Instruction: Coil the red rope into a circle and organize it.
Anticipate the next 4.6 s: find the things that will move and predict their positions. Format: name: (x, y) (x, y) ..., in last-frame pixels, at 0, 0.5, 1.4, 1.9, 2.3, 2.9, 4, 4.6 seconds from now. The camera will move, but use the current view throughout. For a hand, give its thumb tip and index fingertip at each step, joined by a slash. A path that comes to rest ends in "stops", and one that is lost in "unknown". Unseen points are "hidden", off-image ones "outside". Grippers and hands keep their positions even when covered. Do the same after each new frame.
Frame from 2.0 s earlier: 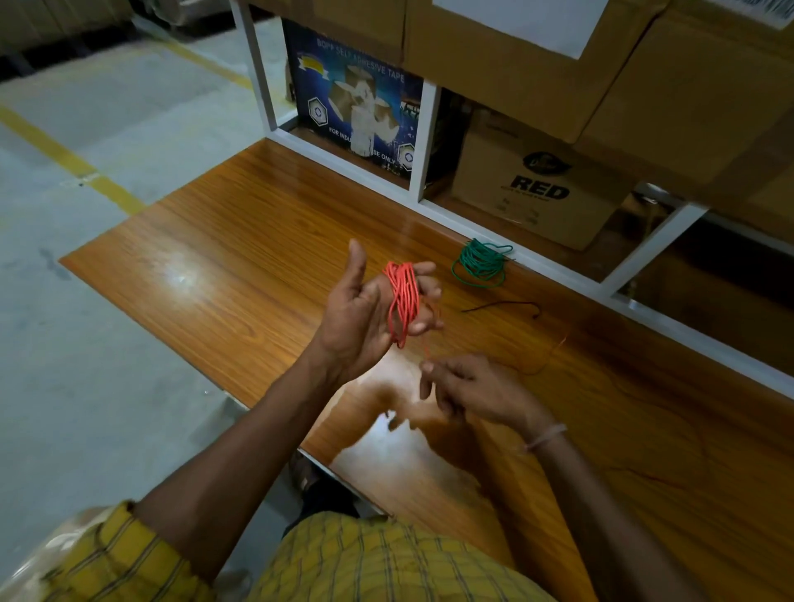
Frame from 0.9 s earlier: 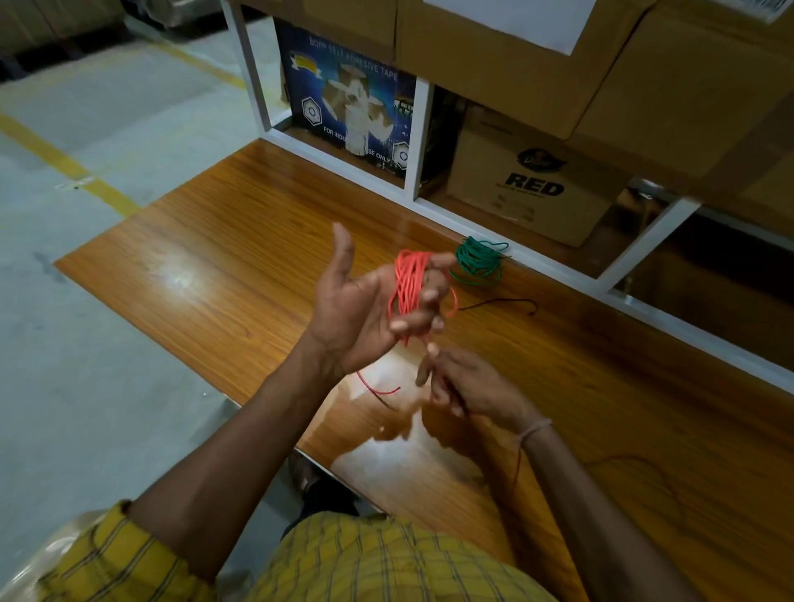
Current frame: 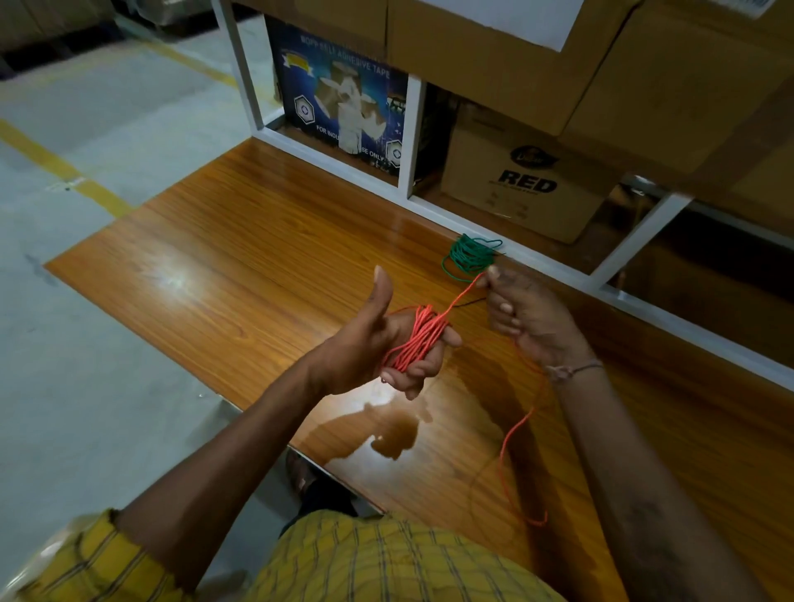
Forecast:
red rope: (419, 338) (411, 302) (417, 310) (392, 311) (411, 344) (388, 283) (420, 328) (398, 309)
left hand: (391, 272)/(463, 350) (346, 246)/(439, 274) (357, 242)/(468, 307) (388, 268)/(419, 291) (381, 270)/(450, 368) (326, 219)/(413, 248) (378, 262)/(464, 333) (393, 279)/(425, 296)
right hand: (490, 270)/(478, 286) (408, 380)/(409, 408) (429, 338)/(426, 356) (455, 386)/(456, 390) (456, 312)/(447, 322) (377, 390)/(408, 411) (444, 320)/(441, 336) (417, 377)/(422, 382)

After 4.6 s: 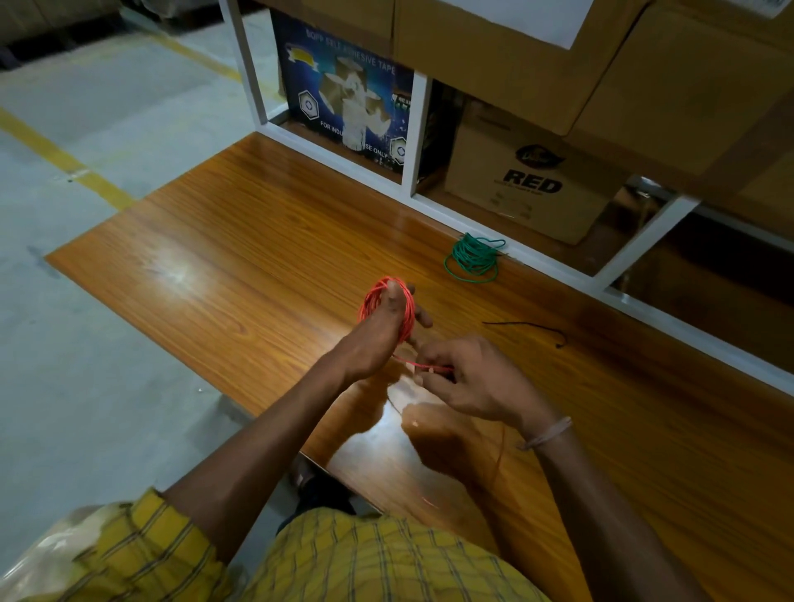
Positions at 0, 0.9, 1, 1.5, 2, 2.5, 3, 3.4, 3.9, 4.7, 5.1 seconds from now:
red rope: (399, 308) (385, 290) (381, 289) (399, 330) (406, 332) (415, 331) (426, 333) (410, 343) stops
black zip tie: (528, 324) (528, 324) (528, 324) (528, 324) (528, 324) (528, 324) (528, 324) (507, 321) (506, 319) (483, 293) (452, 308)
left hand: (395, 278)/(427, 295) (326, 242)/(409, 269) (344, 243)/(404, 271) (396, 282)/(414, 357) (400, 287)/(415, 330) (416, 282)/(418, 322) (438, 299)/(432, 314) (418, 313)/(416, 326) (416, 315)/(412, 327) (411, 316)/(407, 331) (414, 313)/(412, 326)
right hand: (418, 377)/(423, 382) (394, 384)/(378, 377) (393, 393)/(377, 389) (442, 308)/(443, 307) (444, 306)/(447, 315) (457, 312)/(454, 327) (459, 318)/(461, 338) (508, 335)/(506, 334) (526, 323)/(515, 317) (477, 304)/(467, 304) (453, 312)/(439, 311)

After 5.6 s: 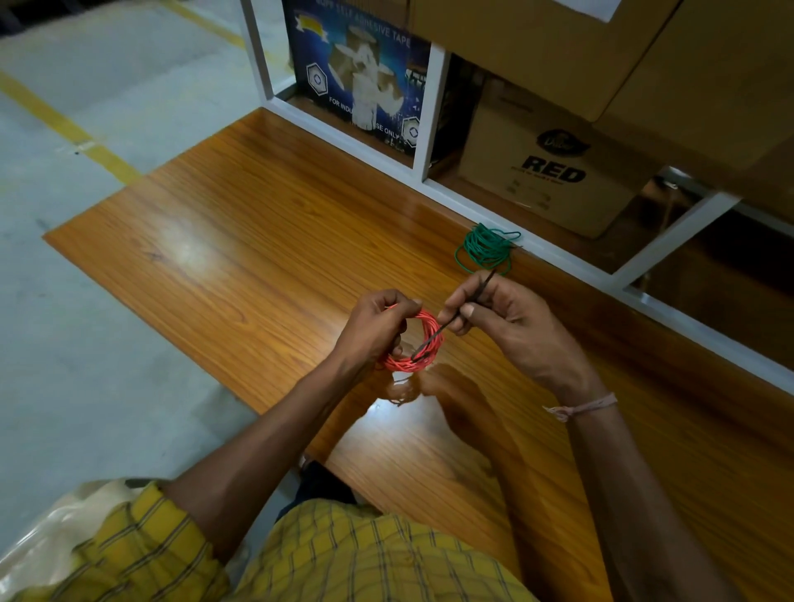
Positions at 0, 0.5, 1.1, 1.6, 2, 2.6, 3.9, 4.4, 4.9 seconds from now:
red rope: (413, 341) (410, 341) (414, 342) (416, 339) (415, 335) (416, 339) (432, 332) stops
black zip tie: (455, 315) (441, 319) (425, 323) (425, 308) (423, 300) (451, 302) (474, 310) (469, 302) (467, 304)
left hand: (418, 304)/(415, 320) (413, 302)/(413, 318) (417, 302)/(418, 318) (419, 294)/(420, 311) (418, 295)/(409, 284) (418, 301)/(423, 309) (437, 294)/(441, 303) (444, 291)/(449, 300) (443, 292)/(449, 300)
right hand: (468, 310)/(453, 309) (457, 315)/(449, 313) (456, 317)/(443, 317) (446, 323)/(434, 327) (446, 317)/(437, 314) (455, 296)/(462, 284) (471, 291)/(476, 293) (475, 315)/(473, 312) (470, 315)/(470, 313)

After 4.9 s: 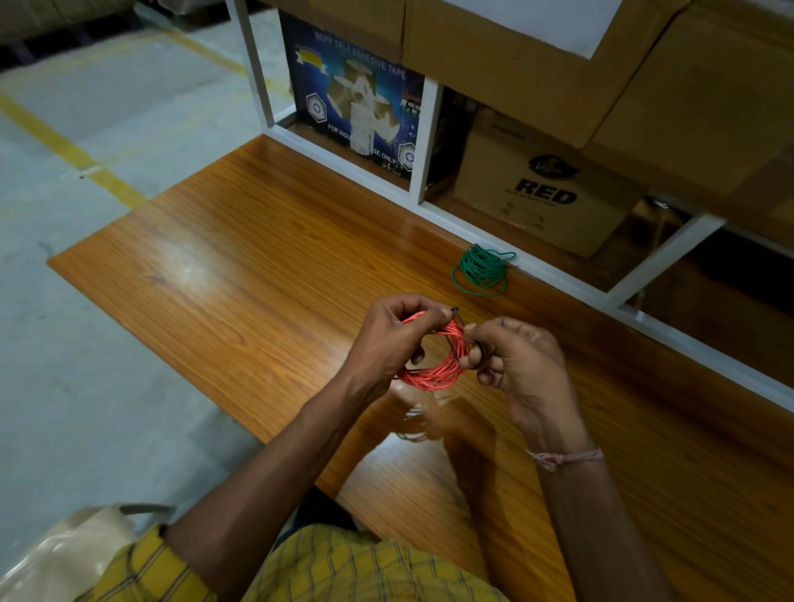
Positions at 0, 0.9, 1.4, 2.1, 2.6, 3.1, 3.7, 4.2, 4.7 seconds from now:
red rope: (434, 355) (435, 355) (436, 356) (437, 357) (435, 359) (432, 359) (425, 374) (411, 378) (401, 386)
black zip tie: (463, 326) (465, 326) (467, 328) (467, 330) (466, 328) (465, 340) (453, 353) (430, 356) (445, 331)
left hand: (440, 314)/(445, 321) (441, 317)/(444, 323) (446, 317)/(449, 324) (446, 316)/(449, 322) (448, 319)/(449, 325) (443, 324)/(446, 326) (445, 337)/(450, 340) (442, 344)/(438, 348) (427, 351)/(422, 357)
right hand: (466, 336)/(466, 335) (469, 338)/(474, 336) (469, 341)/(472, 338) (470, 343)/(472, 339) (467, 335)/(472, 337) (476, 340)/(472, 336) (468, 329)/(472, 330) (454, 333)/(458, 337) (463, 314)/(470, 301)

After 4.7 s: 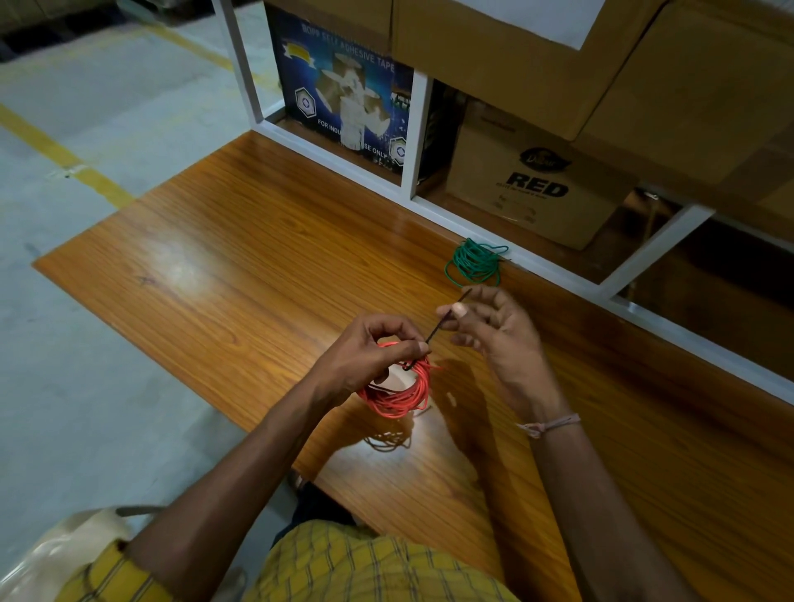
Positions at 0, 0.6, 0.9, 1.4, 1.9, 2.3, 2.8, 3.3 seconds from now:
red rope: (396, 382) (404, 399) (408, 394) (437, 356) (506, 304) (503, 310) stops
black zip tie: (438, 326) (439, 335) (438, 330) (448, 295) (523, 268) (511, 265) (507, 270) (505, 271)
green rope coil: (475, 261) (475, 261) (475, 261) (475, 261) (487, 254) (463, 270) (445, 292) (449, 297)
left hand: (421, 347)/(416, 353) (427, 364)/(410, 374) (431, 356)/(417, 368) (447, 322)/(442, 327) (469, 275)/(473, 248) (456, 303)/(467, 271) (439, 338)/(451, 296) (430, 333)/(450, 283)
right hand: (456, 309)/(463, 296) (451, 309)/(453, 321) (445, 303)/(448, 316) (447, 360)/(455, 343) (524, 303)/(528, 297) (496, 320)/(524, 286) (470, 338)/(499, 297) (475, 333)/(511, 296)

